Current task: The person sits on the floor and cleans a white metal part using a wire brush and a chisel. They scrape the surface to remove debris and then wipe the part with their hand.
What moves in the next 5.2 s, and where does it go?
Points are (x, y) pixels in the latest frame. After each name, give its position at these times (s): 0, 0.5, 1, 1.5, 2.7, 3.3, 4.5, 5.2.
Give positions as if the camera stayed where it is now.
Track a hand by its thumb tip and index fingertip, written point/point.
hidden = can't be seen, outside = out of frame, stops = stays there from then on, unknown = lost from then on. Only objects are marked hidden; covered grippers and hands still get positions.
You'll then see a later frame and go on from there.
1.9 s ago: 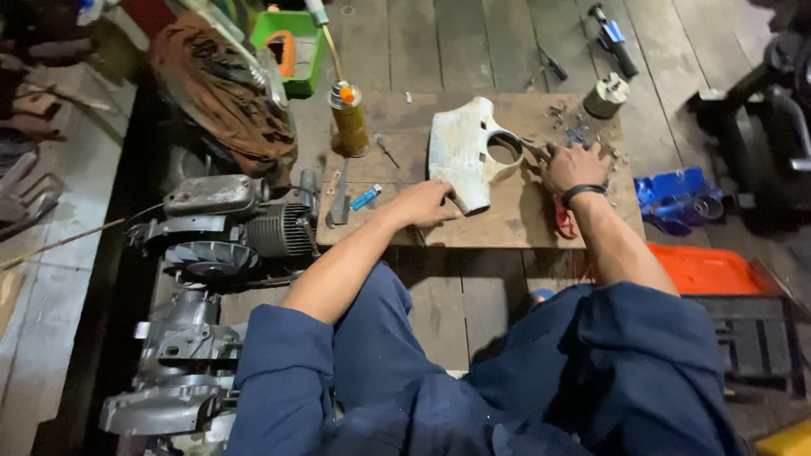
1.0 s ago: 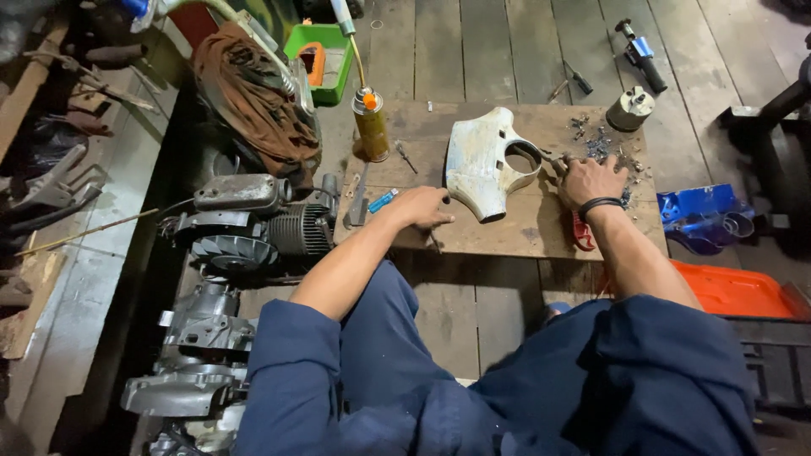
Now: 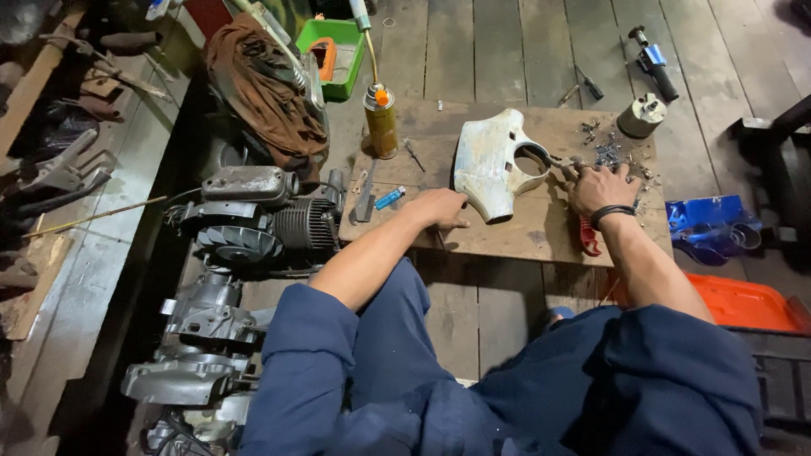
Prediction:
pliers with worn handles: (569, 167) (569, 167) (569, 167) (561, 168) (558, 173) (562, 173) (561, 178) (546, 179)
right hand: (576, 184)/(580, 175) (571, 185)/(578, 175) (570, 183)/(571, 175) (568, 189)/(574, 184) (575, 184)/(575, 194) (579, 186)/(577, 192) (563, 188)/(571, 180) (554, 190)/(559, 178)

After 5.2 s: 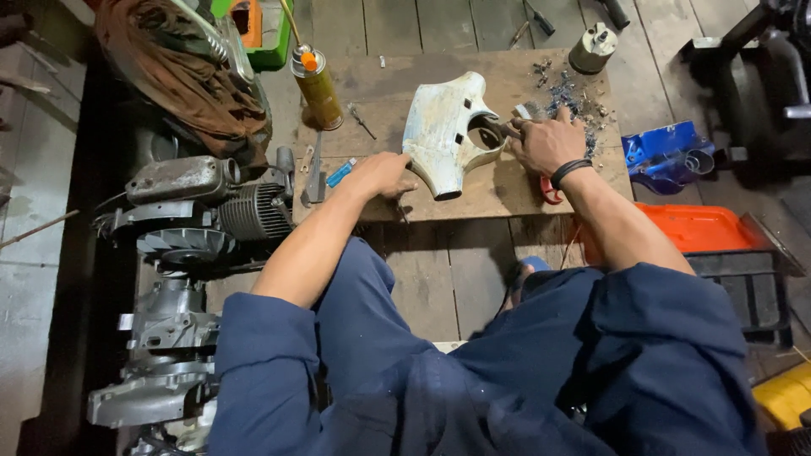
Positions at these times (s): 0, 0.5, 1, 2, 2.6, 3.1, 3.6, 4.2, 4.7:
pliers with worn handles: (506, 129) (504, 127) (505, 125) (496, 128) (491, 122) (488, 122) (483, 119) (479, 110) (485, 94)
right hand: (515, 141)/(519, 127) (512, 138)/(516, 126) (518, 137)/(521, 126) (506, 141)/(512, 131) (500, 136)/(505, 129) (498, 139)/(503, 127) (493, 135)/(499, 122) (486, 128)/(500, 122) (486, 122)/(502, 116)

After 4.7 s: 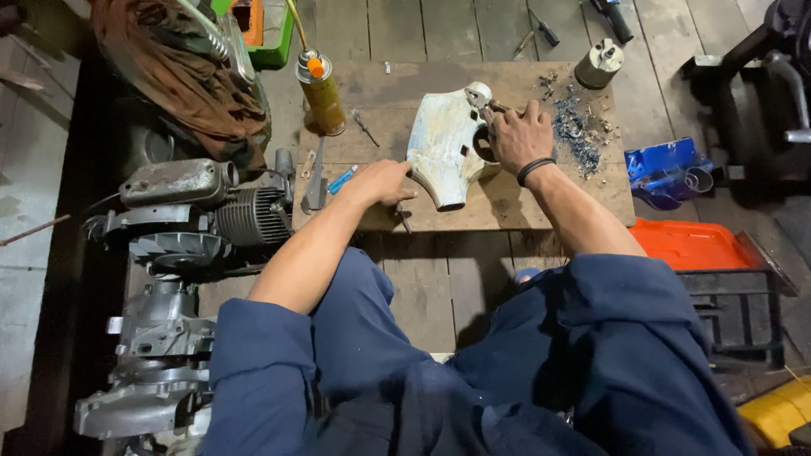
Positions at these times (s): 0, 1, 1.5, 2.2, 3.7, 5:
pliers with worn handles: (493, 108) (491, 107) (501, 89) (504, 81) (513, 211) (512, 201)
left hand: (416, 193)/(408, 174) (416, 194)/(406, 174) (414, 194)/(405, 173) (413, 192)/(405, 171) (433, 180)/(434, 142) (469, 223)/(454, 174)
right hand: (493, 135)/(509, 129) (500, 130)/(508, 127) (510, 110)/(515, 108) (503, 101)/(511, 98) (534, 224)/(534, 208) (528, 222)/(532, 207)

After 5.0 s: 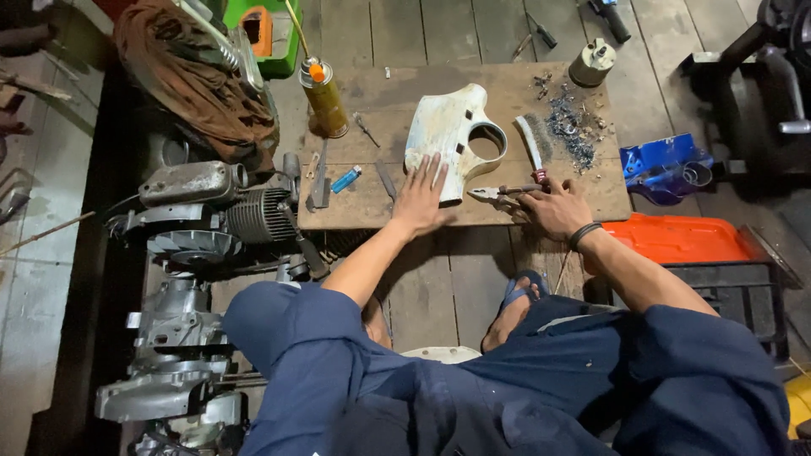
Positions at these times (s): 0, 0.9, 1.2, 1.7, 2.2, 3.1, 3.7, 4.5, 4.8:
white metal handlebar cover: (450, 139) (452, 139) (453, 138) (454, 140) (459, 140) (453, 107) (463, 142) (459, 150) (457, 151)
pliers with worn handles: (506, 194) (509, 196) (507, 195) (506, 198) (510, 198) (501, 190) (515, 185) (517, 182) (509, 188)
left hand: (463, 215)/(448, 168) (471, 186)/(429, 169) (453, 175)/(417, 174) (445, 166)/(418, 156) (434, 134)/(421, 137) (466, 136)/(458, 120) (472, 189)/(468, 178) (424, 138)/(403, 125) (427, 138)/(407, 131)
right hand: (521, 214)/(525, 199) (522, 214)/(527, 201) (523, 214)/(528, 199) (523, 218)/(527, 204) (523, 222)/(528, 204) (515, 208)/(520, 195) (513, 185)/(521, 195) (519, 195)/(526, 189) (512, 205)/(520, 195)

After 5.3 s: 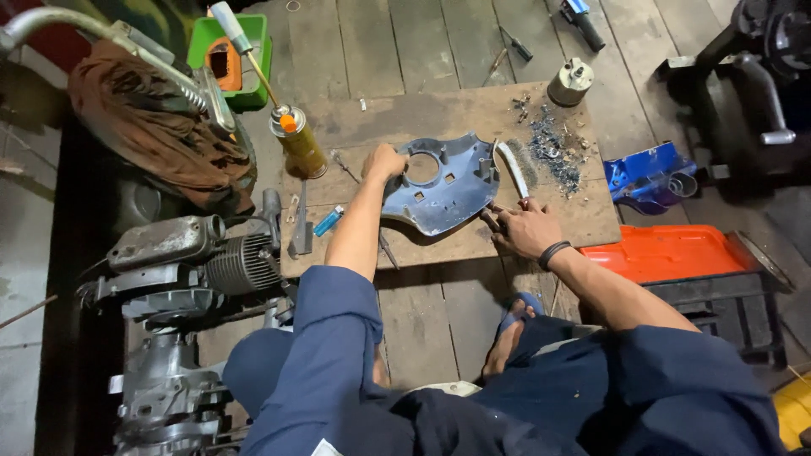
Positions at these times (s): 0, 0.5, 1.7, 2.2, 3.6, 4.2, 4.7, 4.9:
white metal handlebar cover: (440, 182) (448, 148) (426, 169) (405, 169) stops
left hand: (405, 156)/(395, 158) (405, 120)/(405, 104) (407, 193)/(407, 145) (398, 211)/(377, 162) (368, 206)/(357, 157) (351, 161)/(339, 172) (349, 152)/(351, 169) (345, 151)/(350, 167)
right hand: (497, 237)/(505, 220) (499, 235)/(504, 220) (473, 192)/(477, 162) (460, 202)/(459, 156) (469, 199)/(465, 157) stops

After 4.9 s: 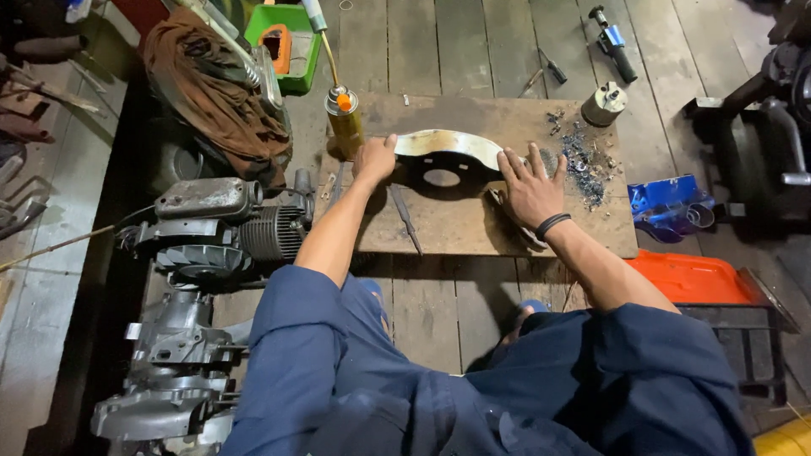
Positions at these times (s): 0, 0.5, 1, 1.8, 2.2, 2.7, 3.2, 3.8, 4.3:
white metal handlebar cover: (446, 153) (446, 153) (446, 153) (446, 153) (448, 155) (458, 144) (477, 131) stops
left hand: (394, 136)/(395, 153) (392, 146)/(392, 153) (371, 163)/(367, 165) (376, 164)/(373, 159) (393, 164)/(388, 134) (403, 165)/(401, 147) (446, 183)/(436, 162) (400, 153)/(390, 154) (419, 173)/(418, 160)
right hand: (505, 193)/(504, 157) (505, 193)/(502, 156) (513, 182)/(516, 141) (511, 189)/(509, 155) (513, 181)/(513, 159) (516, 160)/(521, 153) (480, 151)/(491, 138) (430, 224)/(430, 219) (404, 220)/(413, 211)

